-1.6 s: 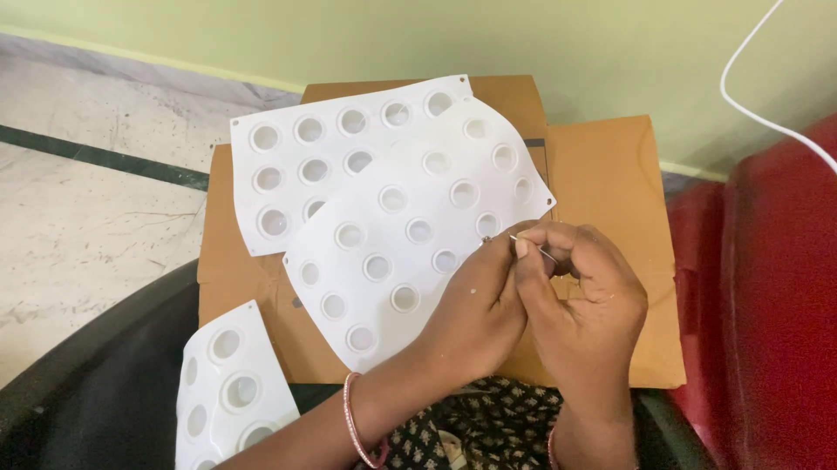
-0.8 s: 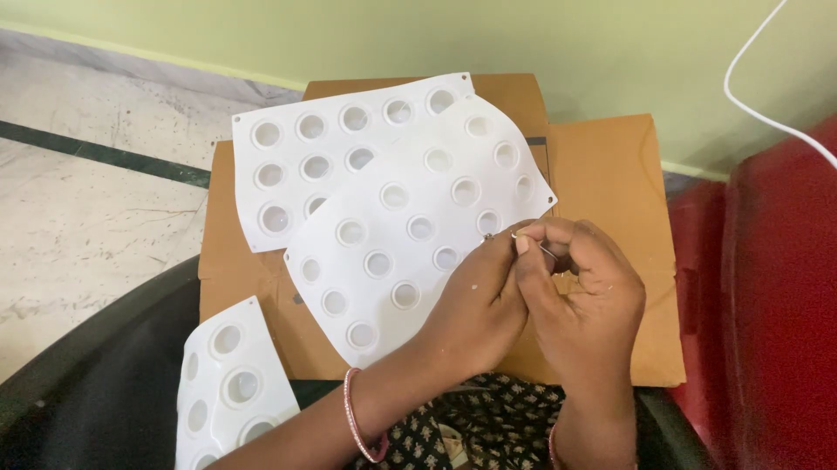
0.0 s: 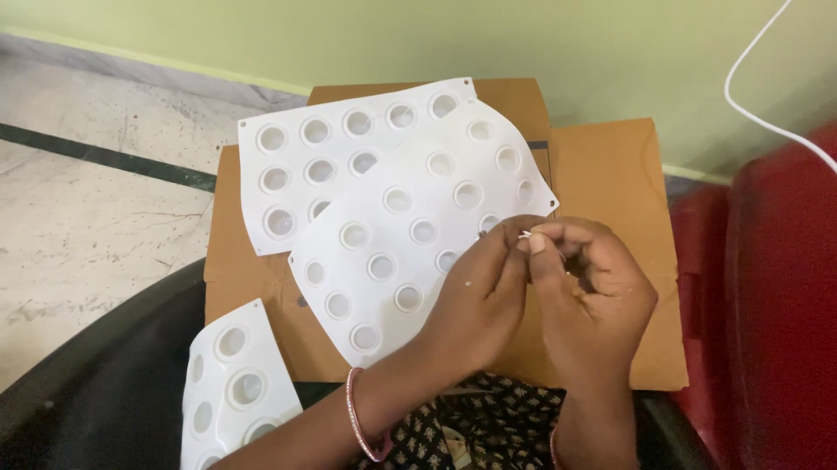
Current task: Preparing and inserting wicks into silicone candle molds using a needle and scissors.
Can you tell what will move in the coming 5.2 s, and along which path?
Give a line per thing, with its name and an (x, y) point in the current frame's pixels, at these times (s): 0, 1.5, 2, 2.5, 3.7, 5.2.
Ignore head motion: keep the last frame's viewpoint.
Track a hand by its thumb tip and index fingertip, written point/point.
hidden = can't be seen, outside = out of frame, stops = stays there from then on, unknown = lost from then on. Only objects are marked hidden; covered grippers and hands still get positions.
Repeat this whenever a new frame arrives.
short white wick: (528, 235) hidden (419, 242) (408, 249) (476, 240) (465, 231)
left hand: (530, 244)/(551, 237) (471, 208)/(468, 226) (393, 217)/(397, 240) (372, 231)/(378, 256) (472, 241)/(480, 208) (472, 244)/(477, 198)
right hand: (533, 241)/(535, 231) (493, 239)/(487, 224) (431, 253)/(422, 240) (416, 258)/(412, 245) (466, 238)/(474, 224) (466, 236)/(468, 227)

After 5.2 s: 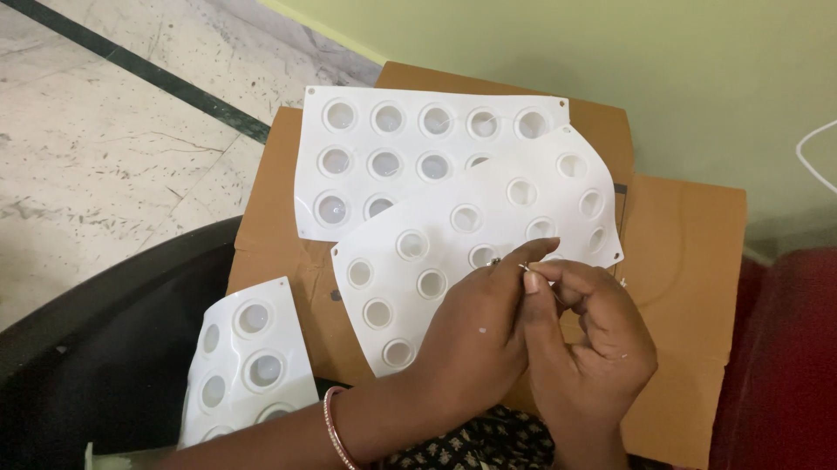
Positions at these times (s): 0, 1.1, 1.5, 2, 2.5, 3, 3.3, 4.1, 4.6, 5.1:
metal needle: hidden hidden (522, 304) (513, 314) (504, 324) (500, 321) (512, 318) (503, 306) (498, 299) (499, 247)
short white wick: (534, 273) (532, 272) (532, 271) (540, 290) (528, 284) (534, 285) (535, 287) (538, 286) (540, 270) (534, 261)
left hand: (538, 289)/(552, 239) (559, 297)/(562, 279) (533, 271)/(527, 269) (532, 269)/(531, 270) (528, 262)/(525, 270) (516, 263)/(529, 254) (527, 278)/(531, 272) (527, 274)/(533, 276) (513, 249)/(522, 243) (406, 216)/(397, 208)
right hand: (533, 279)/(538, 270) (568, 287)/(555, 284) (541, 277)/(524, 276) (552, 277)/(527, 276) (531, 284)/(514, 277) (541, 284)/(519, 280) (540, 286)/(522, 281) (545, 285)/(529, 279) (546, 275)/(530, 271) (535, 252)/(537, 248)

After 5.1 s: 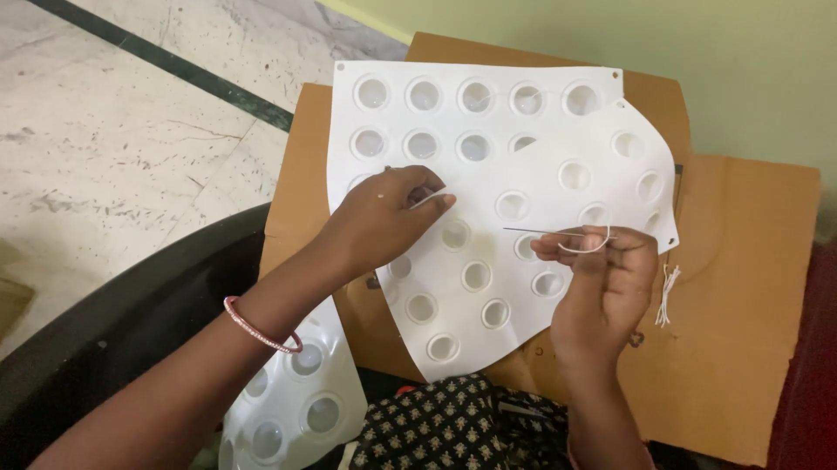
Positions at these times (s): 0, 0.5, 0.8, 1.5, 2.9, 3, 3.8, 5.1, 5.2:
white silicone candle mold: (526, 244) (528, 223) (533, 215) (547, 231) (539, 308) (541, 309) (564, 266) (543, 247) (543, 246)
metal needle: (549, 232) (524, 214) (518, 213) (496, 180) (606, 249) (622, 244) hidden (536, 217) (539, 220)
short white wick: (588, 247) (545, 244) (536, 248) hidden hidden (631, 242) hidden hidden (534, 204)
left hand: (447, 200)/(435, 191) (505, 183)/(488, 167) (504, 184)/(484, 174) (515, 220)/(515, 208) (511, 335)/(557, 293) (514, 331)/(558, 291) (555, 207)/(546, 195) (517, 201)/(511, 205) (518, 201)/(513, 199)
right hand: (590, 237)/(591, 233) (549, 234)/(556, 225) (537, 238)/(543, 225) (509, 248)/(519, 238) (635, 231)/(605, 241) (653, 224)/(619, 237) outside (521, 208)/(533, 223) (521, 217)/(535, 220)

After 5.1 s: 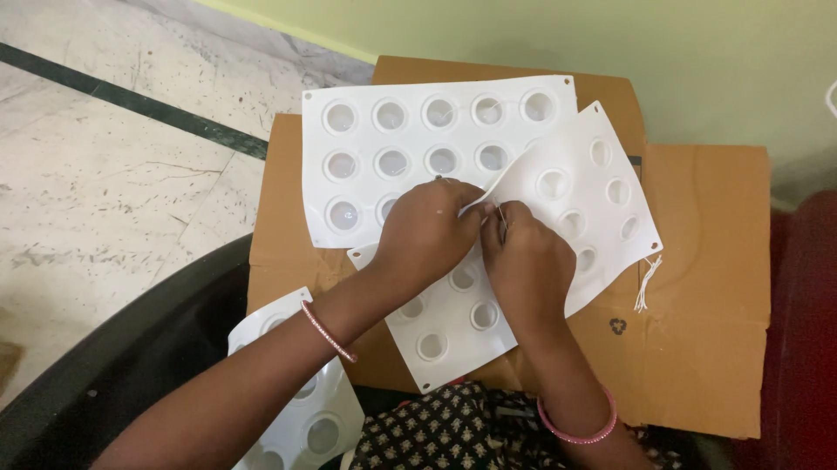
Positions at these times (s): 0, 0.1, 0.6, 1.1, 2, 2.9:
white silicone candle mold: (510, 248) (510, 247) (512, 254) (532, 278) (526, 277) (496, 258)
metal needle: (504, 222) (507, 224) hidden hidden hidden (672, 266)
short white wick: hidden (500, 209) (503, 235) (505, 256) hidden hidden
left hand: (482, 207)/(478, 212) (483, 207)/(479, 206) (491, 234)/(487, 217) (514, 327)/(542, 289) (512, 328)/(541, 290) (638, 262)/(649, 260)
right hand: (489, 215)/(502, 228) (490, 223)/(503, 224) (498, 242)/(514, 241) (546, 286)/(527, 288) (533, 275)/(533, 273) (725, 257)/(686, 244)

